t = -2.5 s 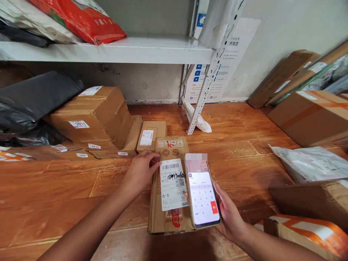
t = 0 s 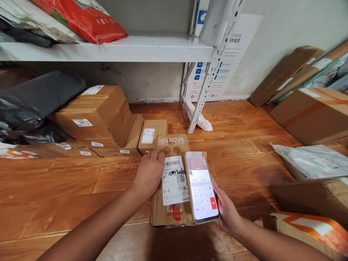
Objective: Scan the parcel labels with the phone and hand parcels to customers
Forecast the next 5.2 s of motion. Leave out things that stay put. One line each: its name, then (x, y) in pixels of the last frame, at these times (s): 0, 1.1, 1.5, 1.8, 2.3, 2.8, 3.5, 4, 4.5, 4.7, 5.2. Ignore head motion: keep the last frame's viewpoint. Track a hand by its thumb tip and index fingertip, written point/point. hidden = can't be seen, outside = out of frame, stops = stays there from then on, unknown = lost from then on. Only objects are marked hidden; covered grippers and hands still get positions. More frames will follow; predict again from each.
left hand: (161, 160)/(162, 161) (163, 162)/(163, 157) (164, 160)/(165, 163) (165, 161)/(166, 164) (164, 160)/(166, 162) (166, 161)/(166, 162) (166, 163)/(166, 165) (168, 162)/(168, 163) (167, 167)/(168, 161) stops

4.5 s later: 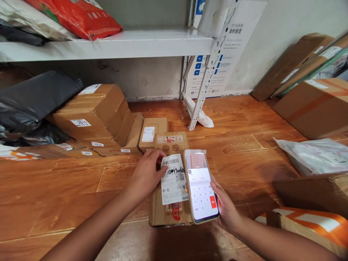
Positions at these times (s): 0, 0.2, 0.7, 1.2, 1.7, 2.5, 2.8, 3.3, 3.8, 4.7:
smartphone with lit screen: (201, 186) (202, 186) (201, 187) (201, 187) (201, 188) (194, 171) stops
right hand: (209, 181)/(199, 170) (209, 181)/(200, 170) (209, 183)/(200, 170) (209, 183)/(202, 169) (209, 185)/(202, 173) (198, 169)/(194, 159) (197, 170)/(194, 160) (197, 171)/(194, 161) stops

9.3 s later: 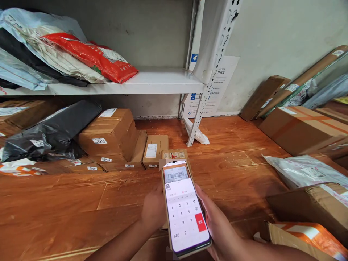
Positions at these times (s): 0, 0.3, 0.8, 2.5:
smartphone with lit screen: (184, 207) (186, 211) (193, 231) hidden
right hand: (194, 184)/(177, 180) (196, 188)/(178, 185) (213, 217)/(193, 207) unknown

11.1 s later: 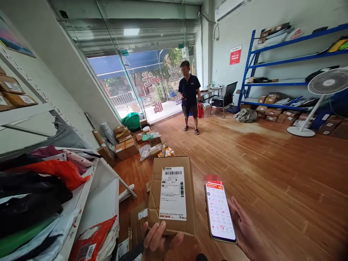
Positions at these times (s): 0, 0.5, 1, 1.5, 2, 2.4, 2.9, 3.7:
smartphone with lit screen: (220, 210) (218, 195) (222, 180) (224, 175) (223, 174) (223, 173) (223, 172) (224, 179)
small cardboard parcel with white printed label: (172, 194) (174, 178) (182, 166) (184, 163) (184, 162) (185, 161) (185, 158) hidden
left hand: (171, 223)/(182, 234) (173, 202)/(183, 206) (178, 187)/(193, 187) (182, 183)/(195, 183) (185, 181)/(193, 179) (188, 179)/(191, 177) (188, 181)/(192, 178) unknown
right hand: (231, 198)/(214, 194) (226, 184)/(214, 183) (230, 169)/(218, 170) (230, 166)/(221, 167) (229, 165)/(220, 164) (231, 162)/(219, 165) (230, 165)/(220, 167) (231, 169)/(222, 170)

